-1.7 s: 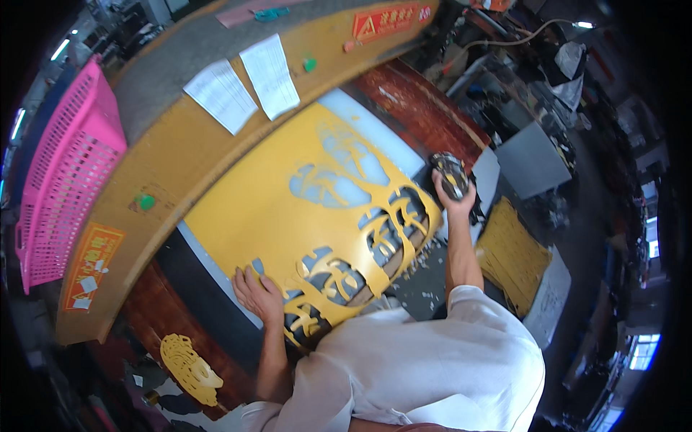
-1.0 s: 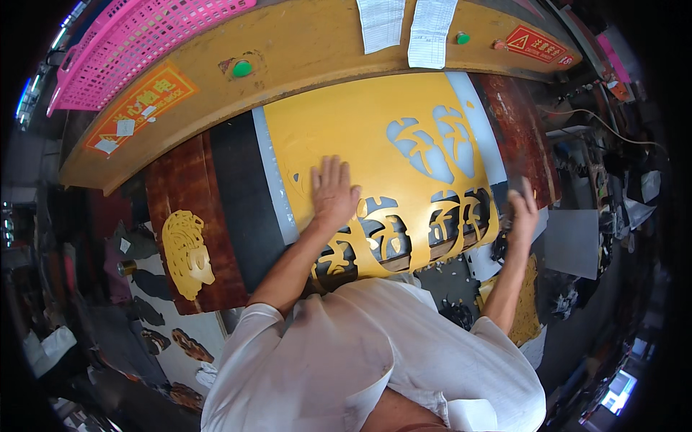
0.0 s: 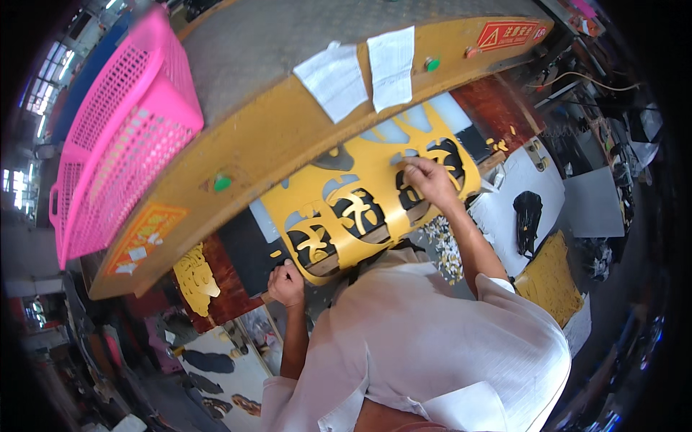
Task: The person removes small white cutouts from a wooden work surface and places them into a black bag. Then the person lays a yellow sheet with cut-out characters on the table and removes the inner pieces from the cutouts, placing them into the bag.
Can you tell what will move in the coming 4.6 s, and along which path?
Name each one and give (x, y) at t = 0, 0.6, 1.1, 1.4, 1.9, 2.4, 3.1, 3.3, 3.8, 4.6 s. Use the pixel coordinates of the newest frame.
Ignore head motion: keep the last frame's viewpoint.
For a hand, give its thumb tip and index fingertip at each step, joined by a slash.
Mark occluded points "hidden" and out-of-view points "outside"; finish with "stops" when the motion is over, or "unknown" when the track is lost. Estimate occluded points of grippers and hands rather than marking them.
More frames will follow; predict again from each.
dark metal cutting die: (333, 159) (333, 159) (333, 159) (333, 159) (343, 202) (383, 204) (398, 167) (396, 168) (407, 172) (407, 172)
large yellow sheet with cut-out holes: (370, 178) (363, 168) (368, 186) (380, 199) (387, 227) stops
yellow openwork cut piece: hidden hidden hidden hidden hidden (374, 219) (354, 236) (371, 262) (371, 261) (342, 279)
sliding wooden table with cutting mats: (351, 189) (385, 156) (329, 198) (345, 216) (366, 234) stops
left hand: (288, 263)/(291, 273) (257, 214)/(254, 216) (295, 232)/(294, 235) (290, 264)/(293, 263) (356, 229)/(361, 234) (355, 213)/(361, 210) (328, 197)/(342, 207) (422, 246)/(411, 247) (359, 250)/(380, 244) (312, 280)/(320, 273)
right hand: (407, 168)/(405, 160) (369, 167)/(375, 167) (410, 178)/(413, 178) (423, 207)/(426, 205) (362, 223)/(352, 195) (387, 197)/(377, 182) (405, 194)/(399, 172) (406, 195)/(399, 172) (380, 257)/(368, 240) (402, 240)/(382, 218)

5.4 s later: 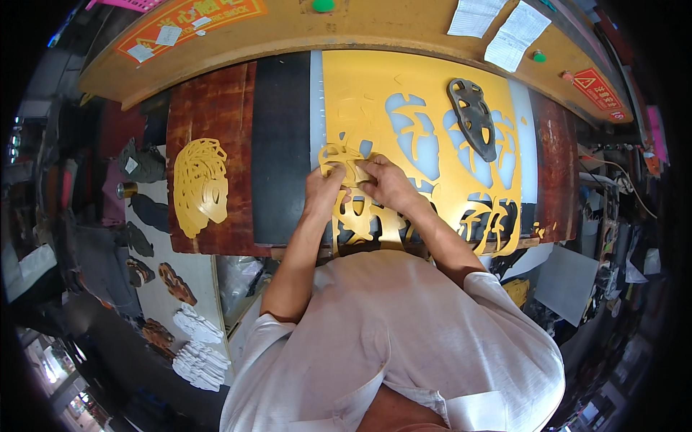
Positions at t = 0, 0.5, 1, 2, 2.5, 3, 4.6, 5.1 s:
yellow openwork cut piece: (345, 171) (350, 161) (354, 163) (217, 178) (217, 178) (217, 178) (217, 178) hidden
yellow openwork cut piece: (357, 126) (357, 126) (357, 126) (357, 126) (357, 126) (356, 128) (367, 121) (420, 71)
left hand: (344, 163)/(347, 169) (352, 165)/(348, 160) (354, 165)/(349, 163) (301, 128)/(297, 122) (333, 84)/(336, 95) (326, 90)/(331, 94) (352, 134)/(361, 135) (378, 154)/(378, 151)
right hand: (364, 187)/(359, 163) (364, 182)/(358, 168) (363, 176)/(365, 171) (379, 116)/(377, 106) (357, 108)/(357, 95) (348, 106)/(332, 90) (376, 154)/(374, 144) (457, 54)/(448, 63)

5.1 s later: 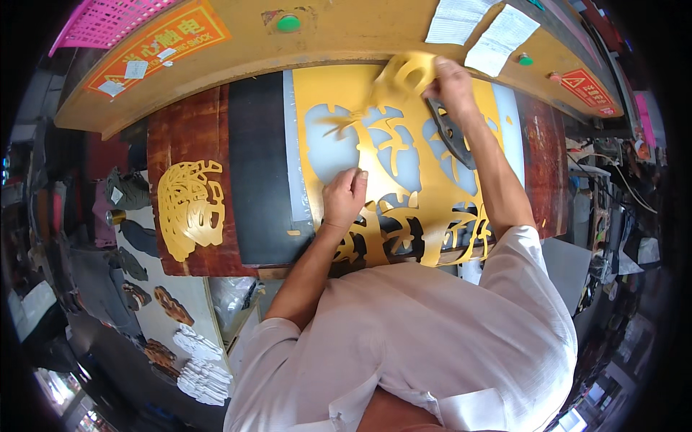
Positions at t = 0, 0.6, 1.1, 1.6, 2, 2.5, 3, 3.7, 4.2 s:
yellow openwork cut piece: (396, 84) (333, 198) (345, 224) (350, 227) (346, 234) (341, 235) (347, 227) (338, 232) (340, 238)
left hand: (357, 172)/(357, 169) (315, 169)/(329, 163) (352, 203)/(354, 199) (356, 215)/(359, 210) (334, 206)/(346, 209) (328, 220)/(339, 216) (331, 215)/(335, 209) (315, 214)/(322, 206) (327, 223)/(334, 215)
right hand: (435, 62)/(426, 72) (365, 235)/(360, 213) (359, 214)/(358, 189) (401, 172)/(395, 171) (356, 220)/(349, 217) (338, 240)/(340, 216) (344, 231)/(351, 211) (387, 211)/(382, 202) (338, 219)/(346, 220)

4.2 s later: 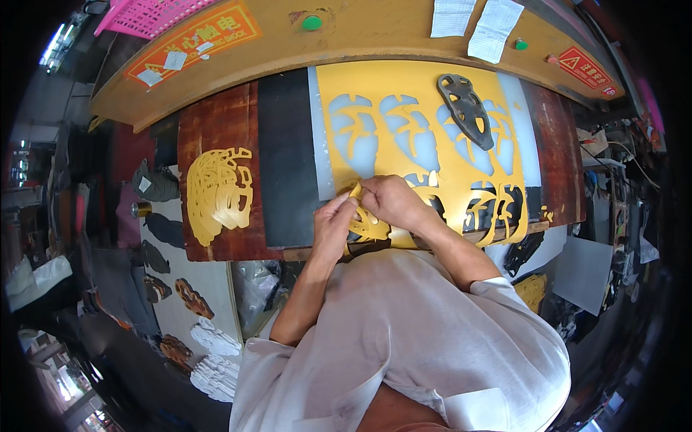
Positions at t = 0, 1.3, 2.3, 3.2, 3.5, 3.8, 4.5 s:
dark metal cutting die: (465, 110) (465, 110) (465, 110) (467, 110) (454, 99) (494, 116) (522, 149)
large yellow sheet with cut-out holes: (422, 151) (422, 151) (422, 151) (422, 160) (433, 151) (433, 153) (422, 168)
yellow openwork cut piece: (364, 213) (349, 212) (355, 222) (245, 190) stops
left hand: (352, 200)/(358, 194) (318, 205)/(328, 202) (359, 210)/(363, 208) (403, 182)/(394, 160) (461, 192)/(447, 159) (463, 207)/(466, 172) (347, 202)/(331, 204)
right hand: (362, 193)/(370, 196) (410, 149)/(412, 146) (401, 160)/(394, 158) (473, 147)/(486, 123) (451, 128)/(452, 103) (488, 142)/(489, 119) (512, 172)/(518, 155)

